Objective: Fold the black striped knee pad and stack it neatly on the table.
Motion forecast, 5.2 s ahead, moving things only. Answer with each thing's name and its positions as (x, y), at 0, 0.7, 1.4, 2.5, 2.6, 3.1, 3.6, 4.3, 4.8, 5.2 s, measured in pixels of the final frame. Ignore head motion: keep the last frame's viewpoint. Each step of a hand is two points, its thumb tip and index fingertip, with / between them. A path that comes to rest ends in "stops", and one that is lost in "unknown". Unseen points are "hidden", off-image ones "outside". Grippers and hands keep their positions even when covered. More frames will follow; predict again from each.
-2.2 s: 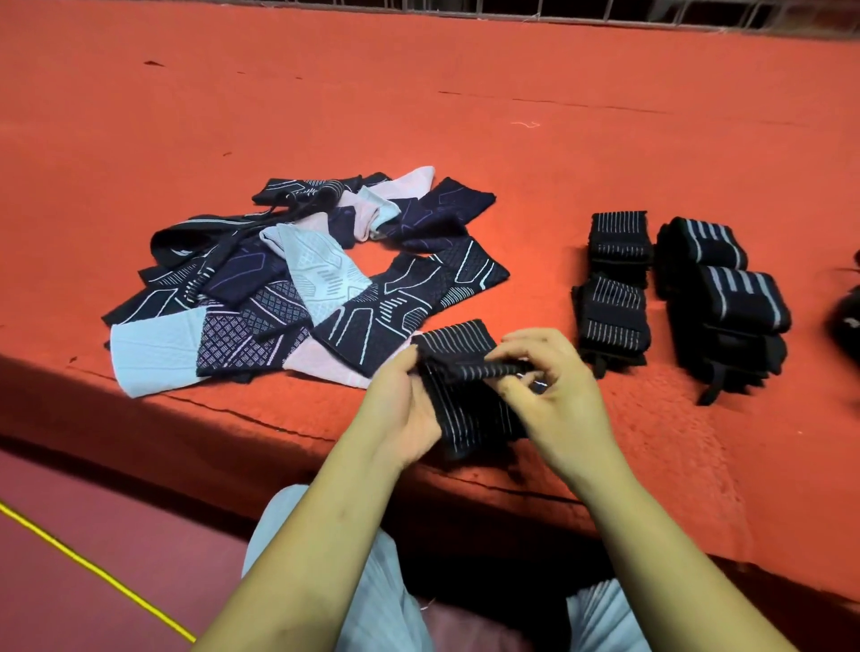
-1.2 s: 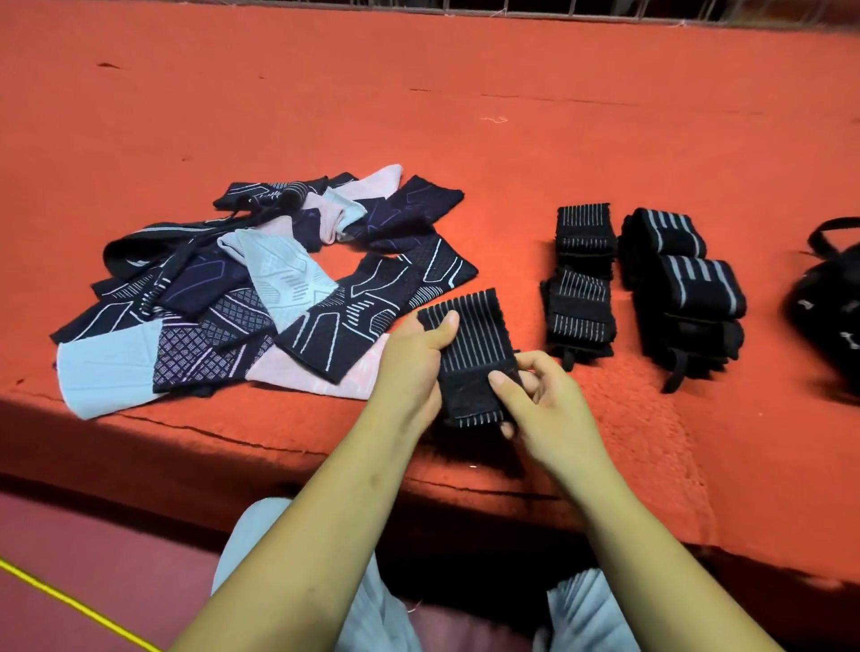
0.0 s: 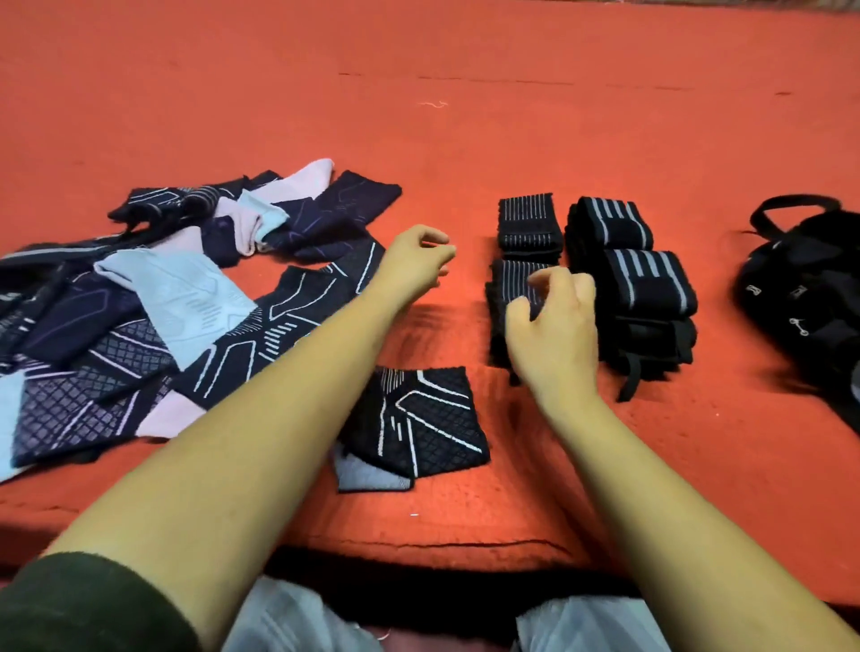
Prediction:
black wrap with four grey stripes: (141, 234) (141, 234) (142, 231) (162, 183) (169, 185) (234, 243) (304, 334) (389, 353) (420, 399) (436, 434)
black wrap with double grey centre stripe: (47, 258) (47, 258) (9, 285) (15, 269) (16, 260) (75, 383) (100, 456) (209, 400) (185, 390) (185, 390)
black sleeve with white line pattern: (195, 200) (195, 200) (195, 200) (180, 204) (184, 209) (172, 179) (154, 241) (206, 259) (301, 274) (320, 263)
light blue knit sleeve: (192, 301) (192, 301) (192, 301) (192, 301) (192, 301) hidden hidden (268, 333) (265, 325) (247, 339)
left hand: (447, 250)/(447, 242) (46, 291)/(50, 275) (91, 271)/(84, 254) (109, 204)/(118, 204) (122, 202)/(133, 202) (238, 297)/(233, 279) (220, 300)/(237, 298) (147, 315)/(110, 288) (296, 355)/(293, 327) (337, 291)/(320, 320)
right hand: (525, 300)/(533, 284) (156, 315)/(179, 276) (158, 325)/(171, 283) (157, 323)/(170, 282) (153, 308)/(173, 281) (259, 239)/(246, 270) (333, 292)/(322, 304) (390, 289)/(370, 310) (478, 394)/(463, 382) (445, 368)/(448, 306)

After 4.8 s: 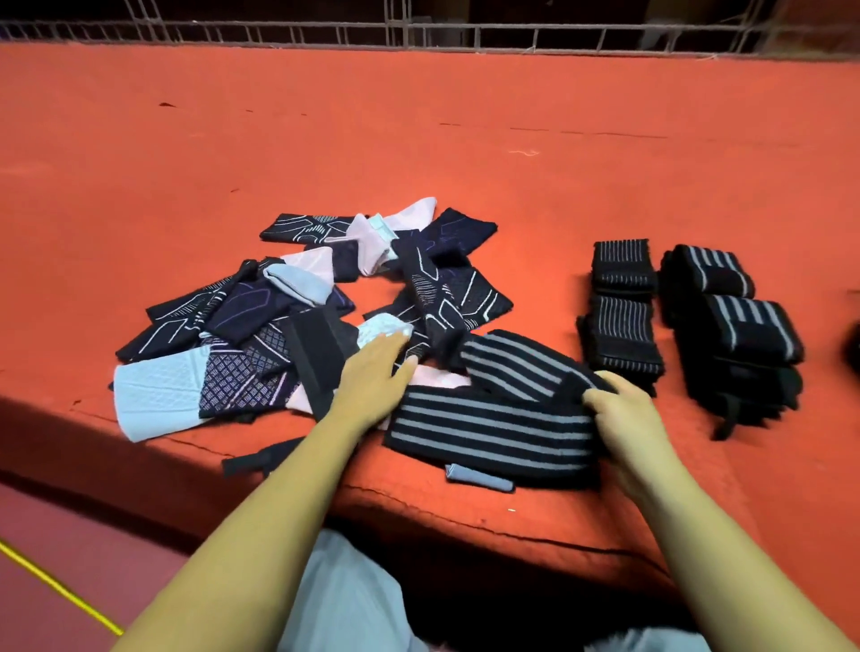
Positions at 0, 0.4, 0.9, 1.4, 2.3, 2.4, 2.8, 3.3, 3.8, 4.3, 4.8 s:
black wrap with four grey stripes: (517, 410) (532, 443) (521, 444) (588, 520) (588, 423) (581, 425) (621, 420) (608, 424) (578, 456) stops
black sleeve with white line pattern: (427, 289) (441, 282) (452, 296) (437, 303) (420, 307) stops
light blue knit sleeve: (384, 331) (369, 341) stops
left hand: (413, 358)/(408, 334) (455, 306)/(436, 330) (434, 327)/(424, 340) (404, 313)/(404, 322) (578, 402)/(595, 383) (568, 407)/(583, 389) (628, 376)/(608, 384) (610, 403)/(613, 398) (571, 399)/(587, 400) (561, 401)/(571, 389) (560, 392)/(577, 387)
right hand: (580, 409)/(565, 397) (551, 382)/(555, 328) (494, 358)/(503, 359) (534, 391)/(551, 401) (619, 329)/(628, 319) (621, 344)/(630, 334) (575, 324)/(611, 300) (667, 278)/(673, 257) (643, 398)/(627, 374) (645, 432)/(651, 394) (630, 424)/(634, 383)

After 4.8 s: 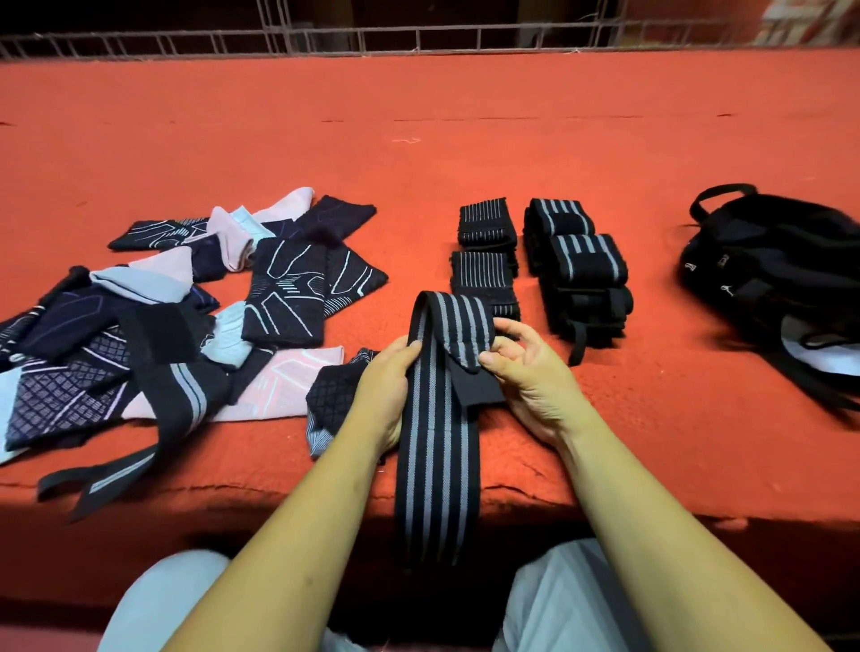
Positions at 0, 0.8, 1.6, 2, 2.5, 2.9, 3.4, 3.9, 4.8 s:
black wrap with four grey stripes: (443, 403) (444, 401) (448, 406) (451, 400) (466, 383) (448, 411) (444, 410) (464, 378) (446, 361)
left hand: (422, 346)/(438, 339) (421, 347)/(440, 336) (427, 352)/(450, 348) (451, 361)/(460, 351) (460, 365)/(468, 368) (396, 329)/(438, 338) (432, 339)/(435, 337) (454, 359)/(457, 340) (445, 364)/(434, 330)
right hand: (480, 360)/(486, 323) (460, 361)/(462, 360) (462, 353)/(473, 363) (467, 351)/(489, 330) (493, 287)/(494, 265) (471, 396)/(450, 374) (450, 371)/(461, 346) (482, 331)/(486, 300) (460, 368)/(482, 337)

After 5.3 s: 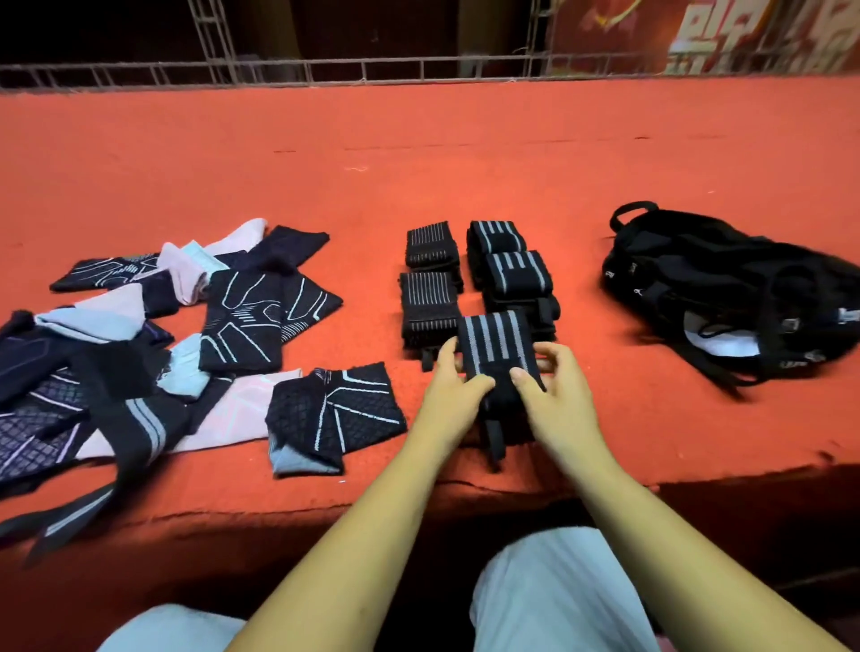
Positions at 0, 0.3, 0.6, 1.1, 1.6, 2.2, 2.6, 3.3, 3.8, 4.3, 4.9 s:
black wrap with four grey stripes: (499, 360) (554, 374) (548, 378) (557, 377) stops
black wrap with double grey centre stripe: (134, 419) (134, 419) (134, 419) (134, 419) (121, 417) (197, 391) (262, 388) (263, 406) (341, 434) (321, 454) (325, 468)
light blue knit sleeve: (184, 367) (184, 367) (184, 367) (184, 367) (184, 367) (200, 324) (176, 349) (159, 372) (207, 373) stops
left hand: (494, 381)/(471, 339) (543, 393)/(530, 359) (542, 391)/(525, 367) (352, 375)/(359, 366) (146, 438)/(96, 436) (186, 360)/(147, 347) (156, 344)/(193, 341) (255, 364)/(250, 333) (313, 353)/(306, 351) (278, 397)/(305, 380) (285, 402)/(296, 383)
right hand: (515, 373)/(529, 346) (572, 384)/(582, 363) (570, 389)/(574, 380) (444, 368)/(441, 349) (256, 398)/(260, 386) (233, 322)/(273, 371) (277, 356)/(284, 379) (280, 322)/(287, 346) (398, 396)/(386, 385) (351, 408)/(367, 397) (283, 407)/(304, 389)

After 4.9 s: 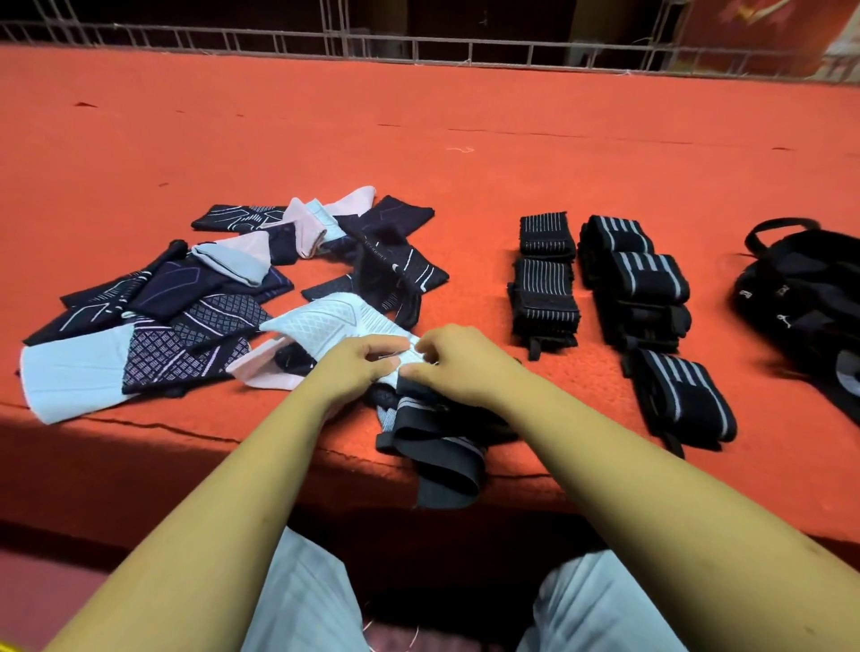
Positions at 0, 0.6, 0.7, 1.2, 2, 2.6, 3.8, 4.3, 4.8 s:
black wrap with double grey centre stripe: (441, 433) (442, 434) (443, 437) (462, 438) (483, 423) (514, 402) (494, 393) (482, 437) (482, 391)
left hand: (397, 363)/(409, 347) (395, 363)/(405, 350) (397, 367)/(407, 354) (397, 365)/(409, 353) (505, 367)/(470, 379) (489, 363)/(481, 294) (480, 376)/(487, 385) (451, 384)/(464, 379) (457, 328)/(468, 317)
right hand: (406, 367)/(422, 354) (419, 377)/(414, 379) (426, 382)/(422, 384) (477, 365)/(476, 364) (499, 330)/(490, 331) (556, 291)/(559, 281) (521, 287)/(519, 270) (495, 398)/(514, 354) (498, 345)/(518, 349)

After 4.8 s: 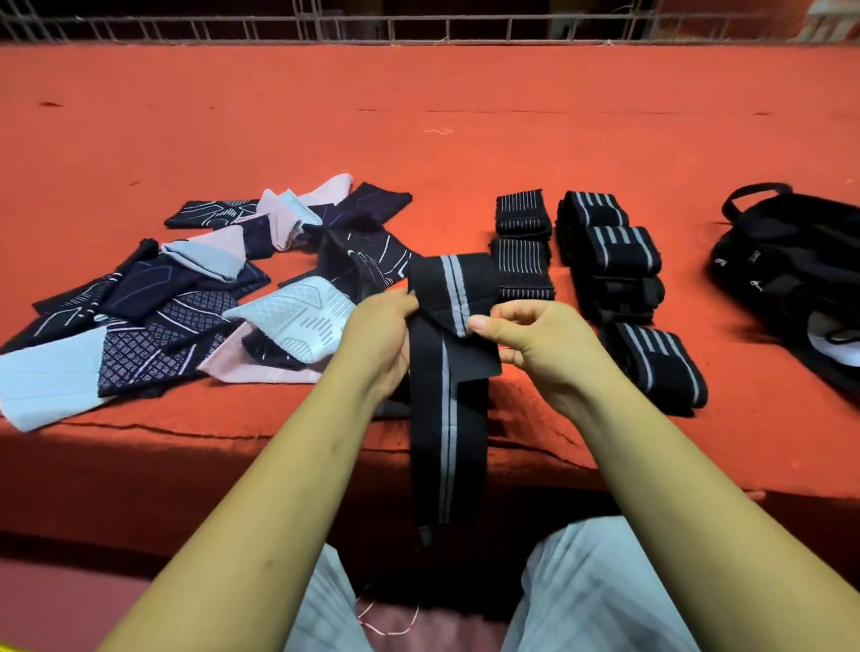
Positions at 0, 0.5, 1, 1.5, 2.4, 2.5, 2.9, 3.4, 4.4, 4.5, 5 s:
black wrap with double grey centre stripe: (450, 370) (453, 388) (451, 378) (448, 384) (453, 384) (458, 373) (452, 350) (445, 396) (448, 374) (458, 359) (473, 344)
left hand: (428, 311)/(441, 299) (422, 340)/(445, 332) (425, 342)/(441, 329) (419, 344)/(441, 327) (458, 352)/(462, 339) (463, 355)/(465, 346) (452, 325)/(460, 346) (409, 318)/(443, 327) (440, 302)/(440, 298) (460, 315)/(462, 310) (443, 329)/(469, 332)
right hand: (467, 324)/(486, 327) (461, 334)/(464, 339) (459, 311)/(465, 319) (449, 337)/(460, 342) (460, 296)/(479, 289) (466, 279)/(483, 277) (473, 249)/(484, 247) (466, 378)/(453, 360) (462, 302)/(463, 301) (481, 280)/(486, 280) (492, 309)/(484, 284)

